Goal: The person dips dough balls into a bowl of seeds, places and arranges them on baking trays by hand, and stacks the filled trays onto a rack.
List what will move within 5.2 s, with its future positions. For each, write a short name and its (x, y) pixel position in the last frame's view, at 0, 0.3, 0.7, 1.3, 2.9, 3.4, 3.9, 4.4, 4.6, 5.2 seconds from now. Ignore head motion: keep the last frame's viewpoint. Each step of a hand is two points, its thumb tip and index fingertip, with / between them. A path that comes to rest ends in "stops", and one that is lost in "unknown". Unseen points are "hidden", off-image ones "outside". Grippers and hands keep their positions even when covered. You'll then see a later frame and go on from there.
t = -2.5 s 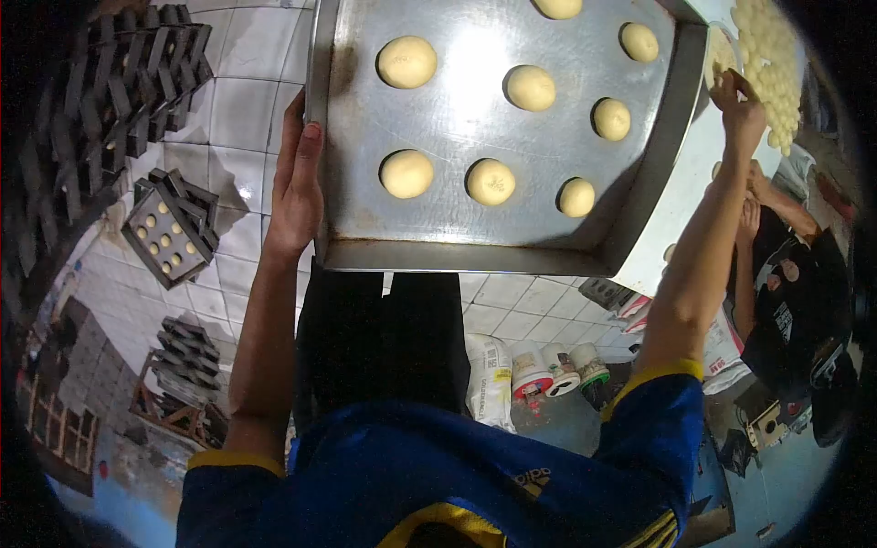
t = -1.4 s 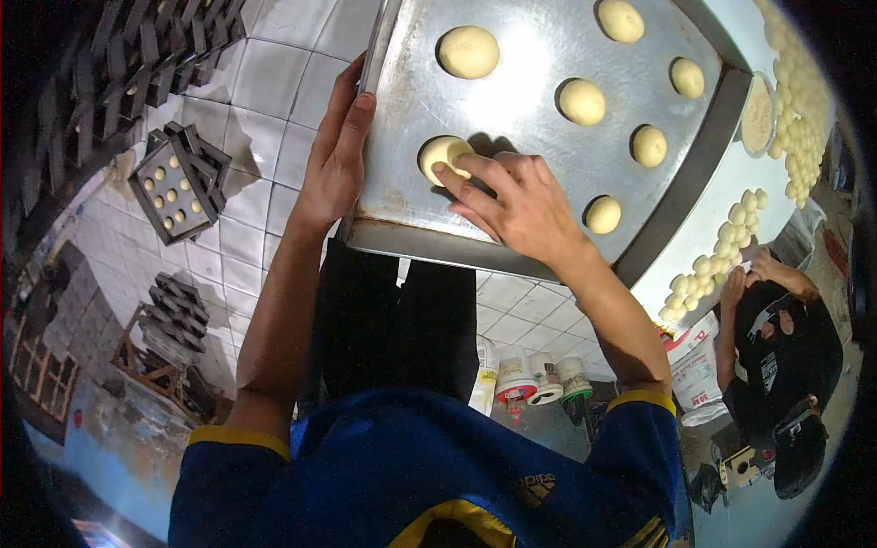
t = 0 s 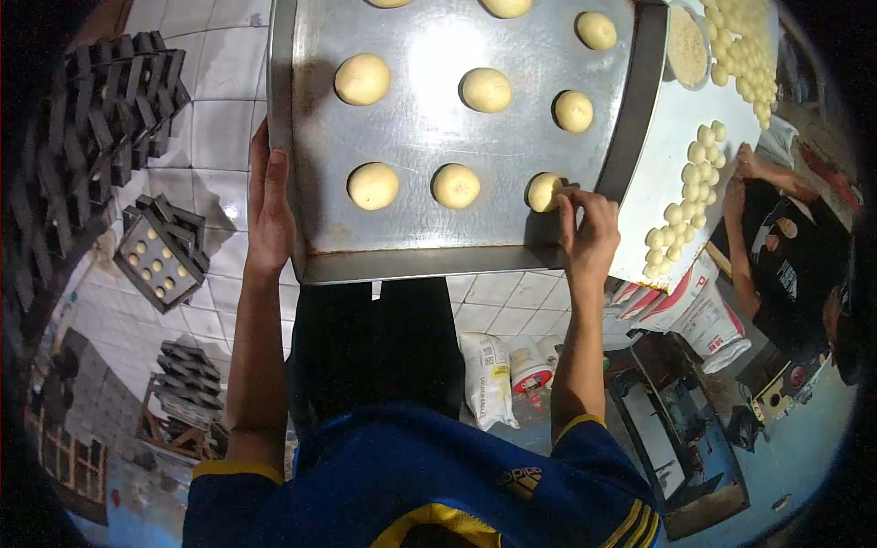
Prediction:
dark stained baking tray with dough balls: (155, 264) (155, 264) (155, 264) (155, 264) (155, 264) (160, 267) (153, 311) (269, 250) (415, 172) (414, 131)
left hand: (275, 147)/(275, 110) (293, 165)/(278, 125) (304, 235)/(277, 181) outside/(98, 509) (93, 394)/(95, 383) (191, 291)/(196, 288) (195, 363)/(192, 356) (224, 423)/(211, 386) (245, 352)/(225, 289) (283, 269)/(272, 224)
right hand: (567, 200)/(571, 191) (540, 222)/(553, 191) (602, 238)/(606, 218) (722, 490)/(795, 358) unknown

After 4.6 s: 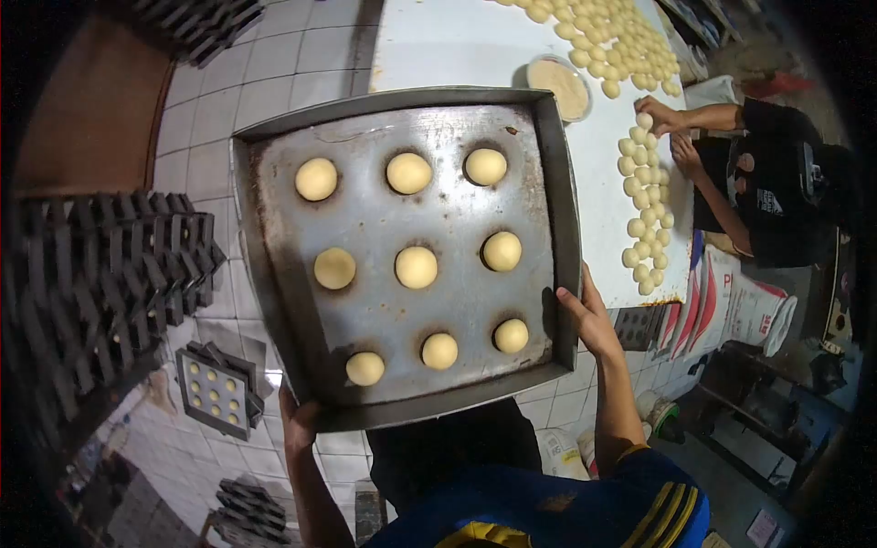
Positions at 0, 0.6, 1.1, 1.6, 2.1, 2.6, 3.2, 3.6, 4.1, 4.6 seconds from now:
dark stained baking tray with dough balls: (414, 260) (416, 247) (412, 264) (416, 260) (420, 252) (429, 248) (433, 246) stops
left hand: (314, 404)/(295, 365) (339, 344)/(327, 319) (305, 341)/(313, 334) (305, 337)/(314, 329) (309, 330)/(323, 321) (316, 330)/(322, 318) (319, 329)/(322, 320) (324, 331)/(317, 317) (325, 334)/(315, 321) (305, 332)/(318, 317)
right hand: (559, 291)/(566, 259) (578, 149)/(582, 130) (539, 66)/(544, 66) (488, 162)/(490, 153) (548, 93)/(554, 84) (525, 91)/(524, 90) (451, 164)/(447, 145) (542, 78)/(554, 77) (549, 82)/(559, 78) (436, 230)/(433, 222)

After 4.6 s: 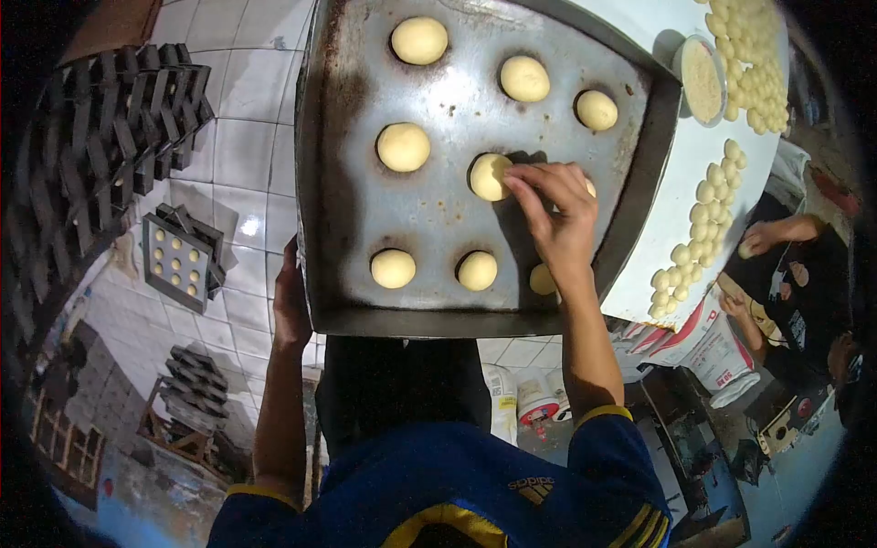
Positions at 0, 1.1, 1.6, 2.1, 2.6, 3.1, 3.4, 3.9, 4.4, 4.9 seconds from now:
dark stained baking tray with dough balls: (480, 167) (456, 151) (462, 152) (457, 150) (467, 152) (481, 152) (490, 155) stops
left hand: (286, 264)/(307, 233) (386, 313)/(387, 302) (393, 312)/(390, 302) (397, 313)/(390, 298) (390, 318)/(382, 307) (364, 316)/(355, 304) (356, 318)/(347, 301) (348, 314)/(339, 292) stops
right hand: (515, 184)/(517, 173) (704, 80)/(709, 78) (617, 208)/(620, 198) (649, 190)/(658, 173) (702, 68)/(708, 64) (441, 40)/(447, 24) (407, 76)/(409, 48) (694, 81)/(702, 82) (732, 85)/(726, 77) (396, 159)/(393, 142)

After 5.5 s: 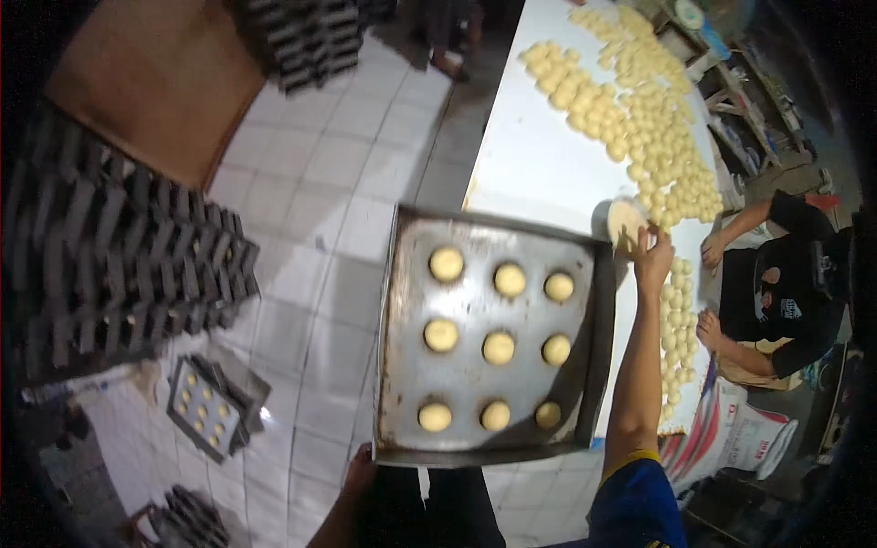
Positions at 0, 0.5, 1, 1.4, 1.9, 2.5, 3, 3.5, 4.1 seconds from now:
dark stained baking tray with dough balls: (496, 340) (482, 348) (475, 348) (468, 345) (465, 345) (483, 343) (497, 347) stops
left hand: (377, 455)/(371, 443) (398, 464)/(397, 455) (388, 464)/(386, 455) (387, 462)/(387, 455) (394, 457)/(395, 453) (417, 466)/(413, 462) (430, 464)/(422, 456) stops
right hand: (643, 229)/(650, 222) (623, 231)/(630, 229) (579, 402)/(580, 394) (550, 430)/(555, 415) (645, 258)/(653, 254) (629, 261)/(630, 254) (503, 429)/(491, 422) (621, 253)/(624, 239) (624, 236)/(627, 228)

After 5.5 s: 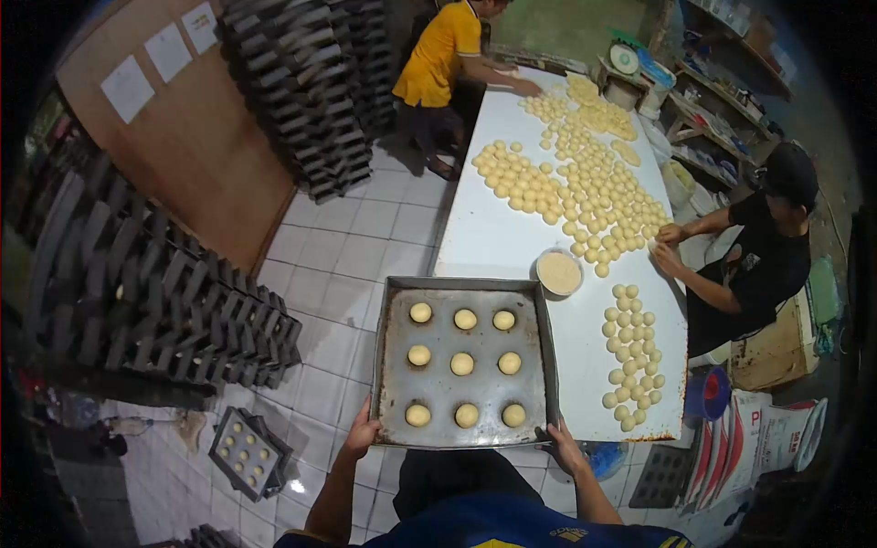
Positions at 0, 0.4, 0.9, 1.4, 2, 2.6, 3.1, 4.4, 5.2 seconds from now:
dark stained baking tray with dough balls: (463, 363) (479, 357) hidden (20, 246) (20, 264) (20, 264) hidden hidden hidden
grey metal baking tray with dough balls: (244, 456) (244, 456) (244, 456) (244, 456) (244, 456) (244, 456) (248, 460) (488, 384) (519, 374)
left hand: (380, 426)/(377, 396) (409, 476)/(369, 428) unknown
right hand: (551, 426)/(550, 414) (609, 393)/(596, 376) (156, 2)/(165, 31) unknown

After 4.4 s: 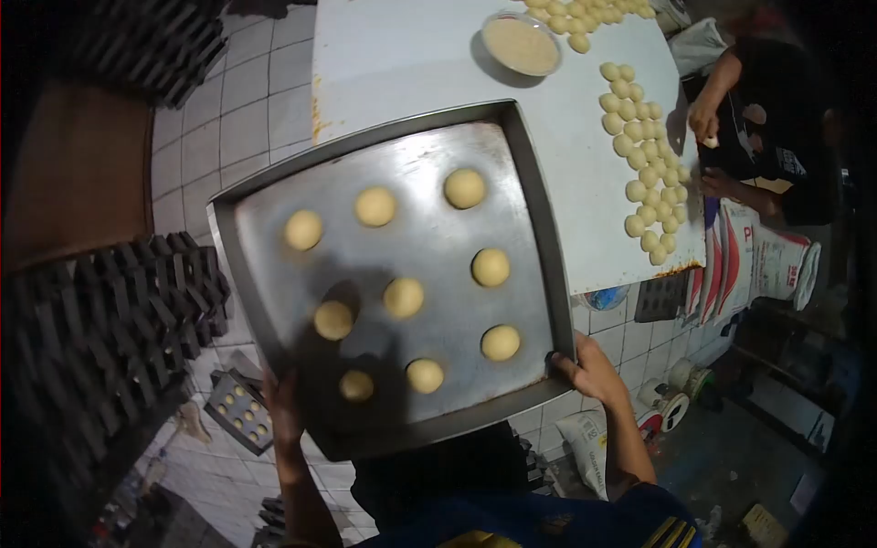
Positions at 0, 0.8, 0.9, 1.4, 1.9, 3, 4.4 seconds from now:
grey metal baking tray with dough balls: (400, 285) (451, 251) (452, 250) (455, 240) (457, 241) (456, 247) (450, 243)
left hand: (291, 376)/(280, 356) (321, 281)/(321, 262) (320, 279)/(320, 258) (324, 285)/(318, 264) (295, 257)/(306, 243) (316, 265)/(332, 258) (310, 257)/(331, 255)
right hand: (558, 361)/(555, 338) (496, 22)/(500, 14) (491, 24)/(497, 20) (466, 81)/(464, 85) (447, 167)/(444, 152) (522, 154)/(520, 145) (375, 177)/(375, 167)

